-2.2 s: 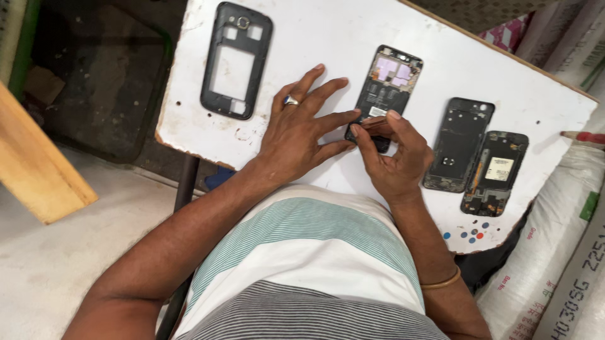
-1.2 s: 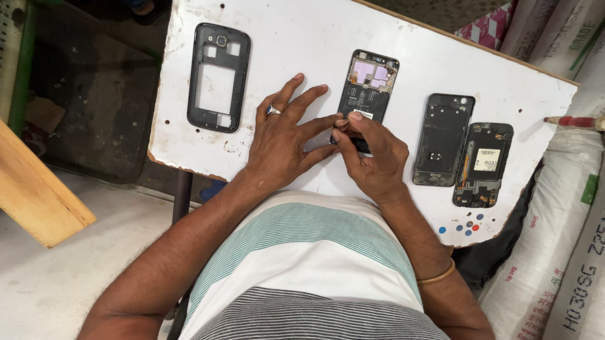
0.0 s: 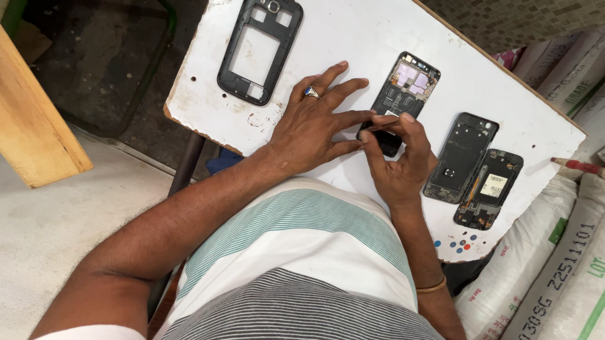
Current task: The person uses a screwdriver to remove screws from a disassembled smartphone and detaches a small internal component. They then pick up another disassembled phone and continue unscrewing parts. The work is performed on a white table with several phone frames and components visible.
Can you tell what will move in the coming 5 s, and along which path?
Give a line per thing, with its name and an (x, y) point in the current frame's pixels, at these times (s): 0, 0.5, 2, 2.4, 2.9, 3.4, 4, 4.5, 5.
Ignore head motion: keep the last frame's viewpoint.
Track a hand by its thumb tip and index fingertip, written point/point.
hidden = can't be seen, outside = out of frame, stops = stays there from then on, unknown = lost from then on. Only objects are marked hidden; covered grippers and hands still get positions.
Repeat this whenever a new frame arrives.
copper-colored precision screwdriver: (383, 126) (391, 124) (391, 128) (391, 128) (389, 130) (391, 128) stops
right hand: (367, 134)/(403, 114) (372, 131)/(413, 115) (371, 137)/(411, 120) (377, 136)/(412, 117) (375, 136)/(408, 122) (374, 136)/(411, 119) stops

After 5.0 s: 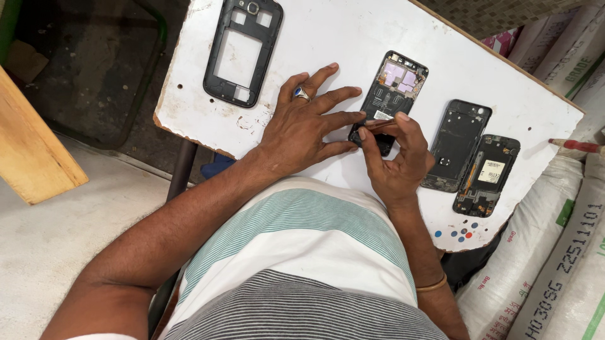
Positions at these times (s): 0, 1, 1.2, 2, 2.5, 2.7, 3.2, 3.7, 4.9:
copper-colored precision screwdriver: (381, 124) (382, 120) (382, 122) (418, 120) (473, 141) (465, 161) (451, 154) (393, 130) hidden
left hand: (355, 155)/(358, 123) (356, 156)/(358, 124) (357, 155)/(357, 123) (369, 150)/(369, 131) (383, 131)/(380, 120) (372, 123)/(374, 118) (356, 160)/(364, 127) (351, 155)/(359, 128) (335, 163)/(343, 149)
right hand: (365, 131)/(398, 112) (365, 131)/(402, 101) (361, 133)/(405, 106) (393, 128)/(449, 112) (446, 140)/(514, 141) (440, 160)/(506, 160) (428, 156)/(484, 150) (375, 140)/(420, 117) (349, 164)/(360, 157)

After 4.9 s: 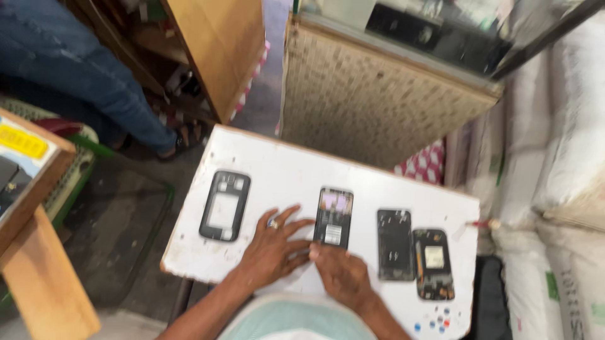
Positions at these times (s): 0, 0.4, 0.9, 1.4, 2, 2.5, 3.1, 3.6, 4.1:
left hand: (307, 261)/(311, 248) (313, 253)/(316, 237) (315, 250)/(318, 234) stops
right hand: (317, 259)/(315, 250) (314, 246)/(323, 235) (319, 243)/(324, 233) (315, 240)/(326, 230) (317, 244)/(321, 232) (317, 244)/(321, 231) (313, 244)/(323, 229) (317, 238)/(328, 224) (320, 239)/(326, 226)

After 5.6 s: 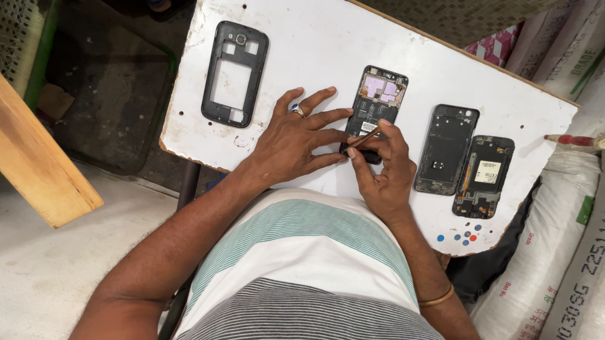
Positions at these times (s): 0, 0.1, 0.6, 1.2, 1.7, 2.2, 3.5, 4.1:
right hand: (352, 150)/(383, 119) (352, 151)/(383, 118) (349, 150)/(380, 125) (349, 153)/(373, 133) (347, 153)/(373, 135) (357, 153)/(385, 137) (361, 148)/(391, 124) (354, 150)/(376, 131)

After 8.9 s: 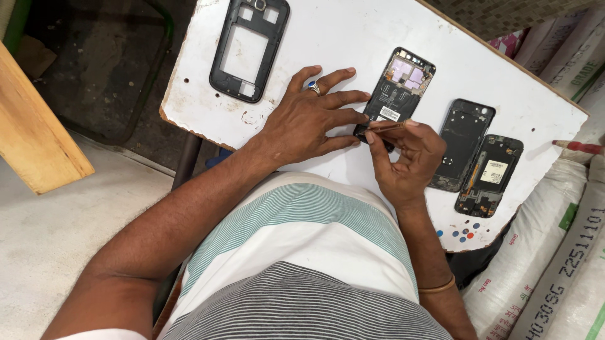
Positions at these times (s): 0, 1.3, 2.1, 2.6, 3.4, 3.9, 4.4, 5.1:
copper-colored precision screwdriver: (386, 128) (391, 129) (462, 125) (406, 178) (373, 189) stops
small black phone speaker module: (374, 139) (374, 139) (374, 139) (374, 139) (374, 139) (371, 142) (371, 141) (426, 141)
left hand: (358, 149)/(359, 124) (357, 150)/(361, 126) (389, 134)/(385, 127) (392, 106)/(393, 100) (401, 67)/(406, 57) (394, 69)/(408, 56) (392, 71)/(407, 59) (391, 72)/(411, 52)
right hand: (371, 135)/(407, 122) (375, 135)/(411, 120) (442, 128)/(496, 122) (404, 177)/(414, 155) (379, 154)/(393, 140) (376, 155)/(389, 141) (383, 149)/(390, 140) (435, 149)/(440, 138)

